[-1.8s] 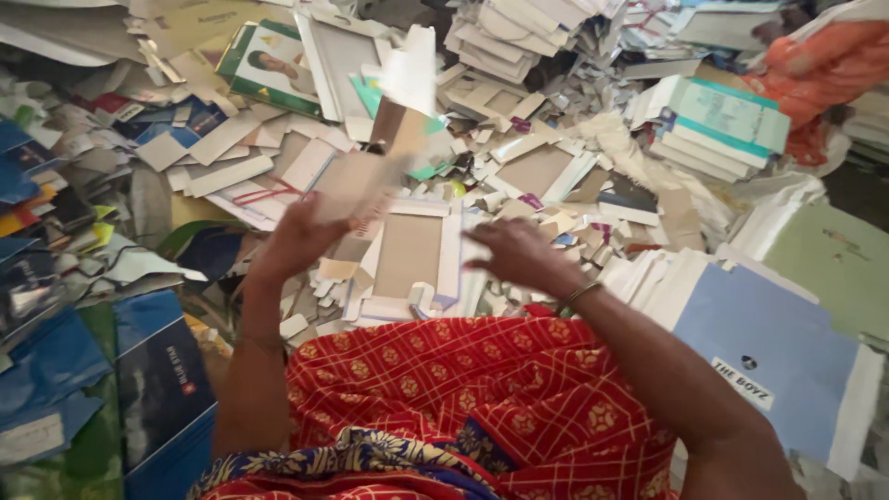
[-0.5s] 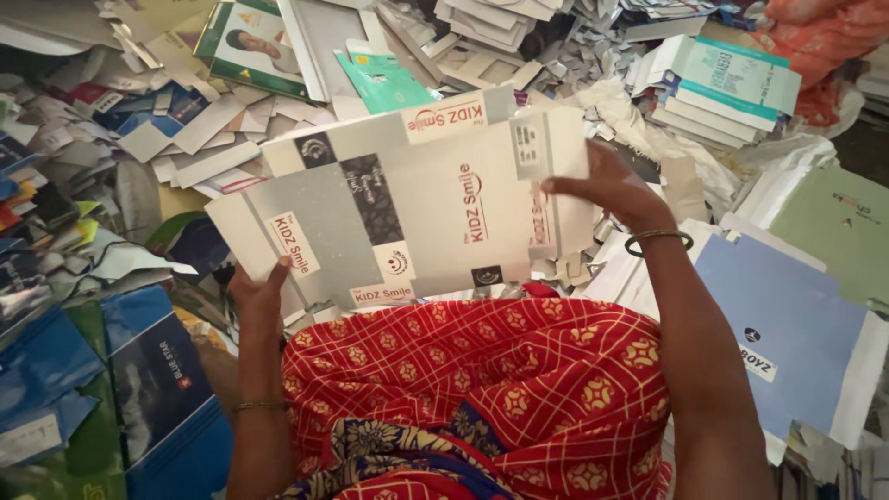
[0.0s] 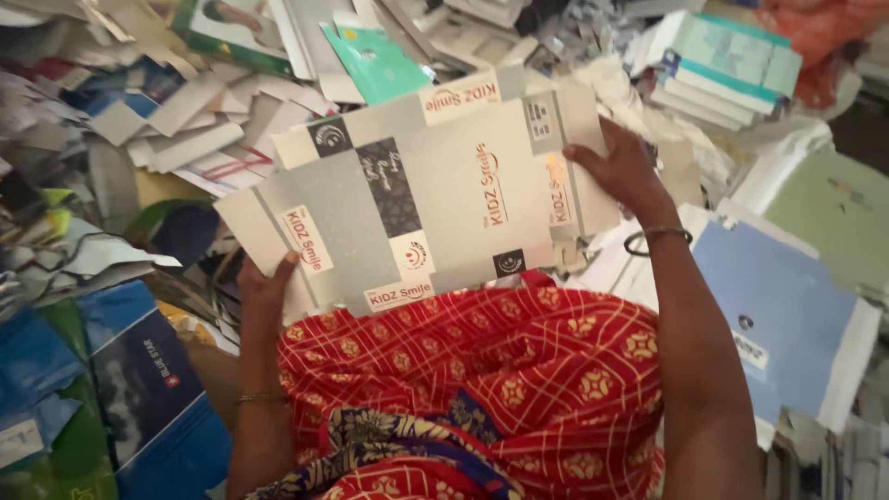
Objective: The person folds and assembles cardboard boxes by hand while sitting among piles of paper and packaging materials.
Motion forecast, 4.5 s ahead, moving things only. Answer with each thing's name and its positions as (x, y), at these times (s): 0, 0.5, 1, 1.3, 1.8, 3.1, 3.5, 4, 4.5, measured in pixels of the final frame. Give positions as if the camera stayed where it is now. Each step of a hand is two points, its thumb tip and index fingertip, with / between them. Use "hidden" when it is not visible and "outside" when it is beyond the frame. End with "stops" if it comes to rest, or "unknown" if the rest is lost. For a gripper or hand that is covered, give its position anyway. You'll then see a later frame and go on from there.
grey KIDZ Smile flattened box: (424, 197) (706, 105) (760, 292) (778, 305) (768, 309) (758, 320) stops
left hand: (295, 256)/(282, 247) (329, 282)/(336, 273) (368, 323)/(372, 313) (361, 323)/(365, 313) (355, 326)/(361, 317) (359, 257)/(359, 242) (376, 235)/(339, 209) (369, 250)/(344, 232) (345, 248)/(332, 241)
right hand: (568, 150)/(579, 125) (790, 146)/(835, 145) (765, 390)/(819, 410) (763, 402)/(812, 421) (748, 389)/(795, 408) (444, 319)/(430, 313) (477, 345)/(470, 331) (460, 332)/(463, 319) (431, 319)/(439, 313)

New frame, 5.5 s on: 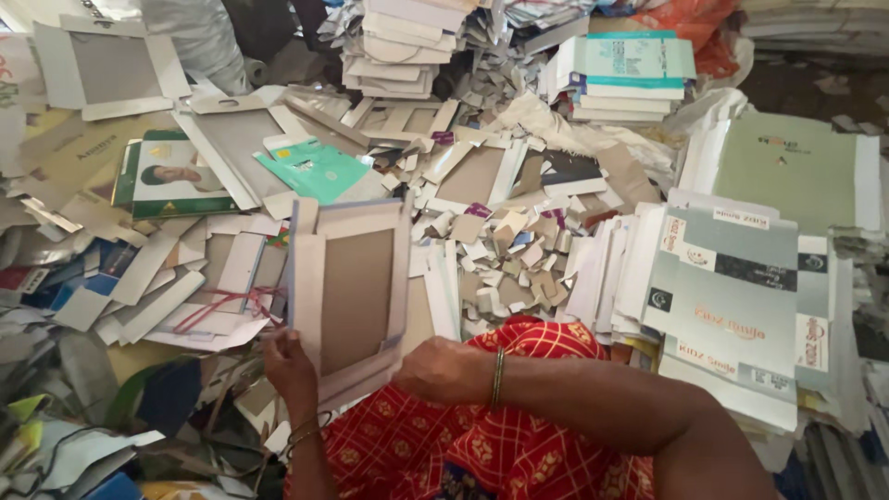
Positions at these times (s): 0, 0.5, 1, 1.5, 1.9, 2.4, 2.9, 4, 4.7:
brown box with white and lavender flaps: (354, 299) (279, 298) (330, 298) (337, 316) (336, 298) (331, 324) (283, 282) (342, 297) (347, 355)
left hand: (294, 334)/(288, 333) (260, 356)/(260, 347) (298, 352)/(307, 342) (322, 346)/(336, 345) (315, 341)/(311, 338) (321, 350)/(289, 352) (278, 357)/(261, 335) (289, 353)/(205, 355) (313, 350)/(252, 343)
right hand: (406, 381)/(421, 379) (403, 314)/(400, 241) (381, 329)/(373, 267) (365, 319)/(351, 267) (384, 316)/(374, 265) (405, 343)/(387, 310) (392, 334)/(379, 285) (405, 267)/(413, 260) (375, 313)/(355, 282)

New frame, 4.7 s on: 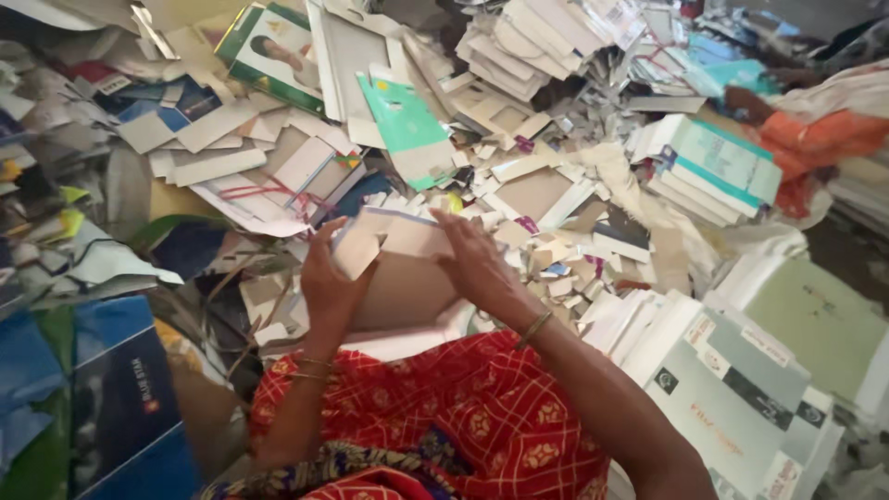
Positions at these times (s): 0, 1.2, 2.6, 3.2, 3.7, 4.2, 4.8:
brown box with white and lavender flaps: (400, 275) (401, 279) (424, 258) (411, 267) (450, 270) (425, 240) (419, 195)
left hand: (385, 254)/(342, 218) (326, 224)/(331, 206) (295, 244)/(246, 225) (304, 248)/(294, 236) (329, 249)/(328, 255) (345, 263)/(337, 248) (346, 265)/(352, 263)
right hand: (446, 253)/(445, 219) (465, 246)/(448, 233) (488, 214)/(484, 211) (498, 230)/(495, 225) (555, 206)/(559, 198) (541, 194)/(544, 184) (534, 210)/(538, 189)

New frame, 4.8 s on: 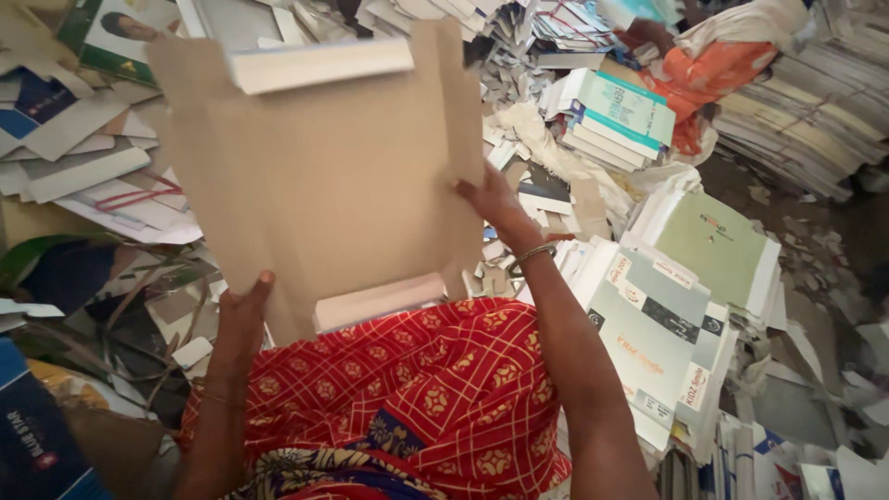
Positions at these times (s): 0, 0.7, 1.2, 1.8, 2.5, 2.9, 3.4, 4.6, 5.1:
brown box with white and lavender flaps: (333, 187) (281, 159) (288, 157) (285, 156) (279, 158) (236, 154) (274, 150) (264, 184) (358, 213)
left hand: (268, 275)/(276, 271) (260, 268)/(267, 259) (259, 267)/(267, 260) (259, 270)/(267, 264) (273, 268)/(266, 258) (268, 266)/(277, 260) (334, 276)/(346, 275) (284, 284)/(290, 281) (291, 294)/(293, 296)
right hand: (454, 184)/(454, 162) (450, 185)/(444, 185) (446, 195)/(443, 189) (450, 187)/(454, 174) (465, 178)/(473, 159) (406, 190)/(399, 188) (411, 153)/(427, 150) (420, 219)/(434, 214) (401, 196)/(411, 130)

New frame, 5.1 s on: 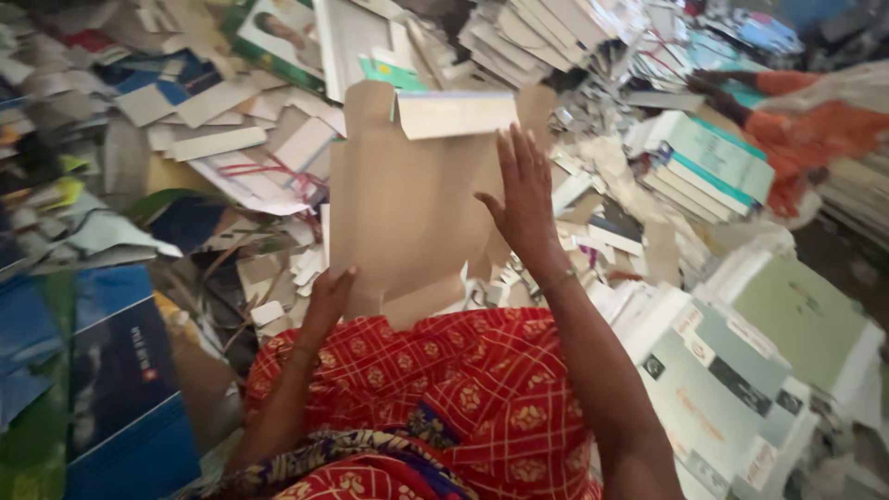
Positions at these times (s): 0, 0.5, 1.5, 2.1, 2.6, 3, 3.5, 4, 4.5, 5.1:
brown box with white and lavender flaps: (428, 206) (446, 248) (351, 271) (386, 295) (371, 292) (400, 267) (397, 244) (404, 169) (437, 239) (501, 263)
left hand: (353, 270)/(354, 272) (347, 267)/(350, 258) (412, 229)/(433, 216) (418, 249)/(422, 244) (435, 255)/(437, 250) (437, 220)/(450, 206) (356, 156)/(353, 149) (296, 133)/(288, 128) (341, 185)/(337, 171) (460, 215)/(454, 207)
right hand: (478, 196)/(502, 135) (522, 190)/(512, 171) (446, 227)/(442, 211) (441, 248)/(434, 246) (459, 253)/(455, 251) (474, 216)/(461, 210) (584, 178)/(580, 171) (533, 230)/(530, 219) (533, 190)/(548, 169) (503, 215)/(481, 201)

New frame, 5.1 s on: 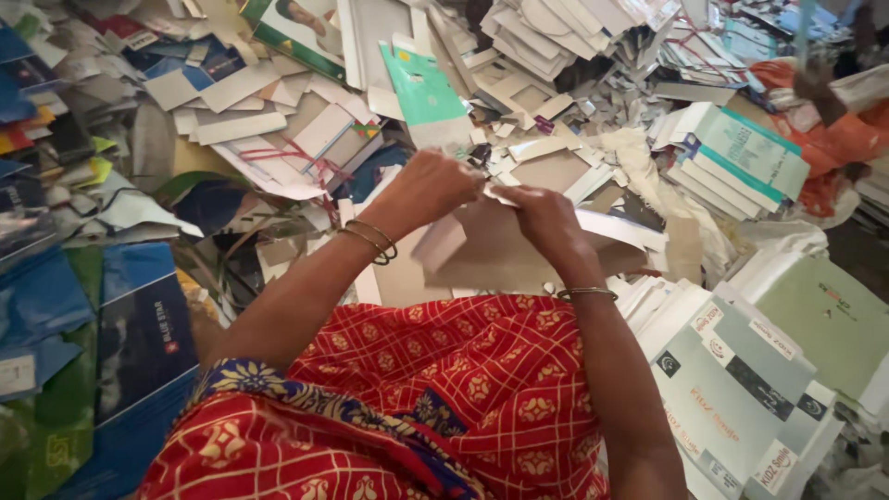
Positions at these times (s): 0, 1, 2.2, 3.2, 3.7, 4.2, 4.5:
brown box with white and lavender flaps: (514, 247) (489, 257) (473, 235) (487, 165) (476, 241) (471, 267) (453, 281)
left hand: (473, 199)/(467, 191) (482, 183)/(473, 188) (312, 107)/(311, 93) (366, 186)/(350, 209) (441, 197)/(448, 190) (438, 202)/(433, 200) (456, 214)/(446, 215)
right hand: (517, 199)/(494, 185) (493, 198)/(489, 194) (533, 180)/(539, 168) (611, 172)/(637, 159) (474, 197)/(467, 187) (480, 225)/(481, 214) (465, 236)/(473, 214)

